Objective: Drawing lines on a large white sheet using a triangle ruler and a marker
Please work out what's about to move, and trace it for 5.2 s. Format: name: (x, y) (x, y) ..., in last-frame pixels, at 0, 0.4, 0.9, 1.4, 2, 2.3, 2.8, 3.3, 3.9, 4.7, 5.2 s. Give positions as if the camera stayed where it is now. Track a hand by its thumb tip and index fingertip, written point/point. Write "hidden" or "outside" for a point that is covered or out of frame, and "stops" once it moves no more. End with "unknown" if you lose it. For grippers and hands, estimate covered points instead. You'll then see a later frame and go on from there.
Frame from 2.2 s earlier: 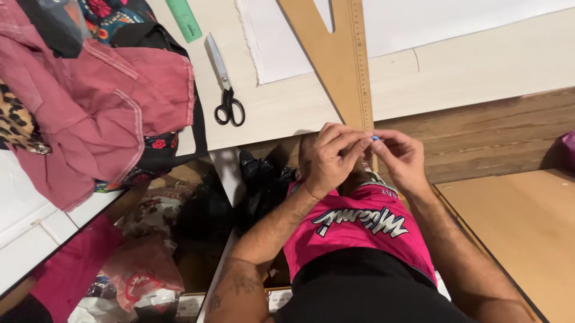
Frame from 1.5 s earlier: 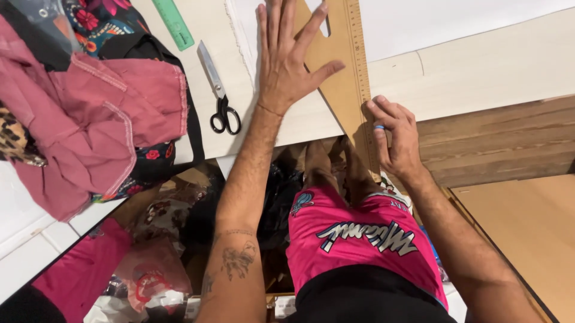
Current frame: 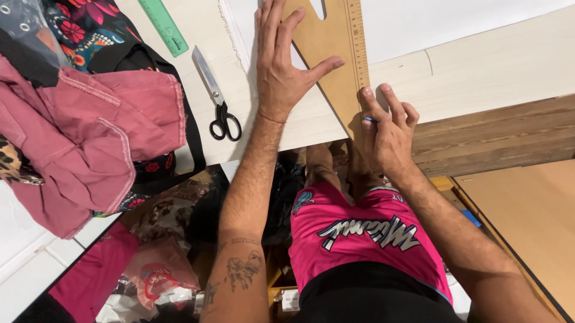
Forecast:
wooden triangle ruler: (324, 27) (324, 26) (313, 24) outside outside outside outside outside (349, 1) hidden hidden
blue marker pen: (369, 119) (372, 118) (366, 118) (361, 107) outside outside outside outside outside outside outside
left hand: (345, 56)/(302, 14) (344, 56)/(302, 15) (341, 62)/(294, 9) outside outside outside outside outside outside unknown
right hand: (367, 119)/(365, 110) (370, 118)/(366, 102) (367, 121)/(362, 97) (363, 109)/(359, 91) outside outside outside outside outside outside outside

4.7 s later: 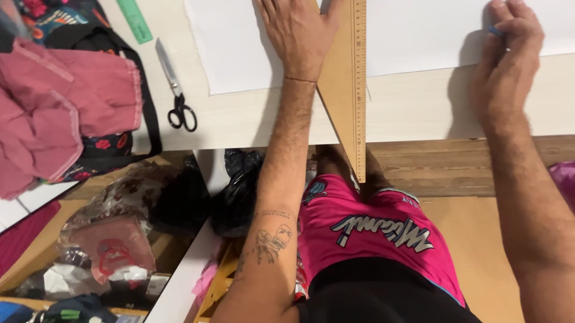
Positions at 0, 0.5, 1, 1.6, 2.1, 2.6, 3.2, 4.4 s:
wooden triangle ruler: hidden hidden hidden (408, 22) (402, 8) outside outside outside
blue marker pen: (496, 31) (502, 30) (506, 29) (511, 23) outside outside outside outside
right hand: (499, 32)/(501, 20) (506, 32)/(509, 26) (508, 31)/(509, 25) (512, 25)/(513, 18) outside outside outside outside

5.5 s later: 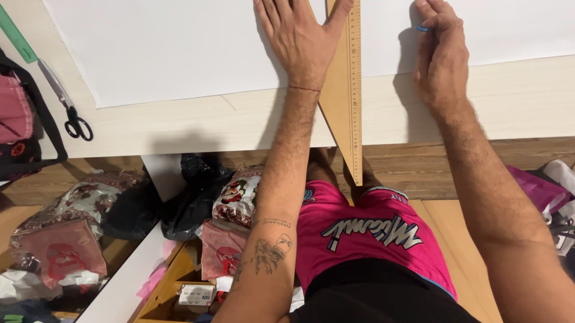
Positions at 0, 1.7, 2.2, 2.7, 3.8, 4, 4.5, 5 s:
wooden triangle ruler: (340, 40) (337, 17) (330, 6) outside (480, 10) (488, 10) outside outside
blue marker pen: (423, 29) hidden hidden hidden outside outside outside hidden

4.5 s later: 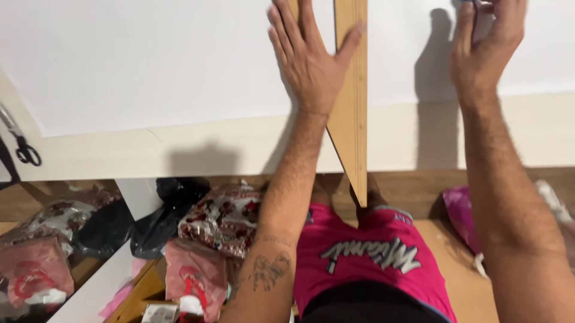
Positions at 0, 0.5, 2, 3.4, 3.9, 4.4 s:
wooden triangle ruler: (344, 65) (335, 52) (441, 58) (495, 37) (492, 22) (490, 25)
blue marker pen: (471, 2) hidden outside outside hidden hidden
left hand: (364, 31)/outside (365, 21)/outside (466, 20)/outside outside outside outside
right hand: (476, 1)/outside outside outside outside unknown

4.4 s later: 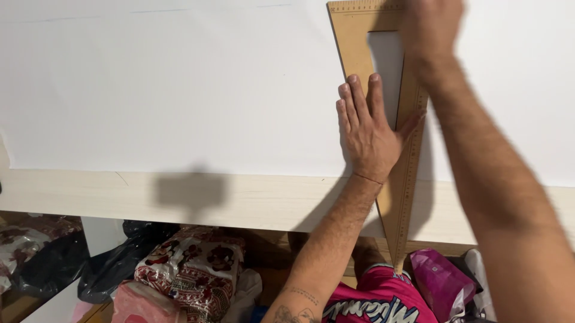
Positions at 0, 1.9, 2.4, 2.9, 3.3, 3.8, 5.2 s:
wooden triangle ruler: (397, 137) (522, 149) (516, 146) (522, 139) (534, 124) (541, 131) hidden
left hand: (423, 120)/(373, 78) (539, 123)/(505, 86) (539, 122)/(507, 80) (553, 119)/(508, 74) (515, 113)/(496, 86) (569, 108)/(523, 68) unknown
right hand: (415, 10)/(408, 9) outside unknown

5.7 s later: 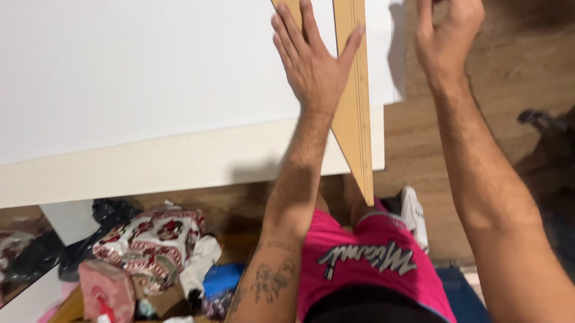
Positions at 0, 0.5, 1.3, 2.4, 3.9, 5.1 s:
wooden triangle ruler: (343, 65) (329, 56) (323, 60) (335, 142) outside outside
blue marker pen: hidden hidden (103, 57) (464, 125) outside outside
left hand: (362, 32)/(300, 2) (352, 20)/outside (347, 28)/outside (254, 244)/(228, 228) outside outside

